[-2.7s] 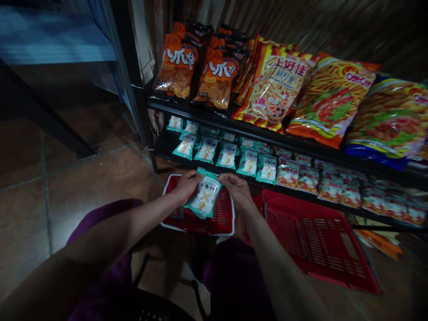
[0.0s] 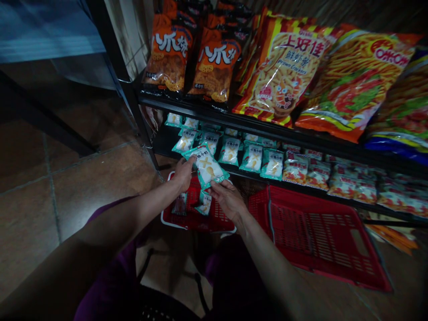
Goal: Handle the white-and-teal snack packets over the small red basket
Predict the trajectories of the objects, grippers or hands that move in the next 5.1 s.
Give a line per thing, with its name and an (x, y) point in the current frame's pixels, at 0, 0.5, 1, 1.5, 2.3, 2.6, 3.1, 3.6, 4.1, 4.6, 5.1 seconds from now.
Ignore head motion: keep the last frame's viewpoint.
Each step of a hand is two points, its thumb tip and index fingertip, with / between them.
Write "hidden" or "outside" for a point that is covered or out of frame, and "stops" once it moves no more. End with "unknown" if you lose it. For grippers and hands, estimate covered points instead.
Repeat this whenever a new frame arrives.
left hand: (197, 155)/(195, 157) (195, 157)/(199, 158) (204, 159)/(203, 159) (203, 158)/(201, 158) (201, 156)/(198, 154) (202, 156)/(199, 158) (206, 155)/(206, 158) (195, 150)/(195, 153) (190, 150)/(194, 152) (203, 155)/(200, 155) (198, 151)/(196, 154)
right hand: (211, 182)/(216, 185) (210, 182)/(215, 187) (213, 179)/(214, 182) (217, 178)/(218, 177) (215, 179)/(219, 178) (215, 180)/(218, 177) (211, 189)/(200, 185) (204, 189)/(200, 187) (210, 180)/(211, 184) (211, 181)/(217, 186) (209, 182)/(212, 183)

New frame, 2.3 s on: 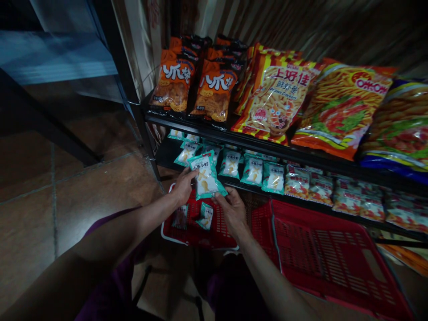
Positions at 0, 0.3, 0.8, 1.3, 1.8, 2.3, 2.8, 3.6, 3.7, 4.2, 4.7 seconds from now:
left hand: (202, 170)/(199, 168) (203, 170)/(200, 171) (207, 170)/(207, 172) (196, 164)/(197, 167) (192, 164)/(196, 165) (204, 169)/(201, 169) (199, 165)/(197, 167) (202, 168)/(199, 166) (202, 168)/(199, 166) (199, 163)/(198, 163) (198, 166)/(195, 164)
right hand: (216, 193)/(219, 192) (216, 194)/(218, 191) (212, 203)/(201, 199) (205, 203)/(201, 201) (211, 194)/(211, 198) (212, 195)/(217, 200) (210, 196)/(212, 197) (218, 193)/(220, 196) (219, 192)/(222, 196) (222, 194)/(227, 197) (228, 190)/(226, 194)

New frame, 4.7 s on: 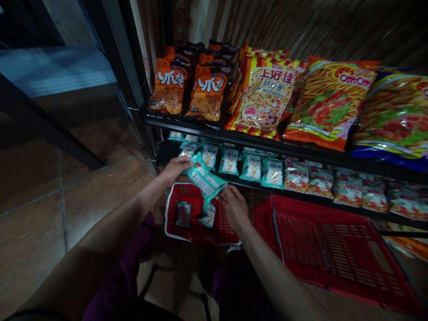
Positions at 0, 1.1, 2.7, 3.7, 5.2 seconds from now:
left hand: (195, 164)/(193, 163) (193, 163)/(191, 163) (201, 167)/(203, 166) (203, 166)/(205, 171) (203, 172)/(206, 172)

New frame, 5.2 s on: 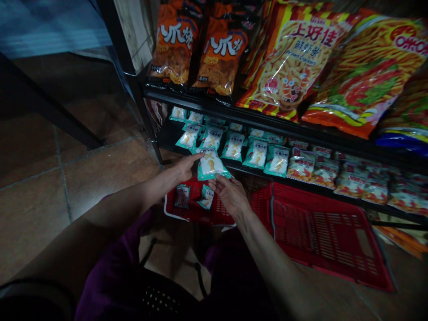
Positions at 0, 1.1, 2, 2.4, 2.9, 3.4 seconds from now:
white-and-teal snack packet: (211, 165) (201, 162) (199, 166) (201, 165) (206, 160) (203, 158)
left hand: (207, 155)/(210, 155) (199, 145)/(198, 147) (192, 144)/(191, 148) (194, 143)/(192, 147) (196, 144)/(194, 147) (200, 151)/(197, 152)
right hand: (215, 173)/(218, 175) (205, 178)/(207, 172) (207, 178)/(210, 177) (209, 178)/(213, 178) (211, 176)/(215, 177) (205, 175)/(209, 174)

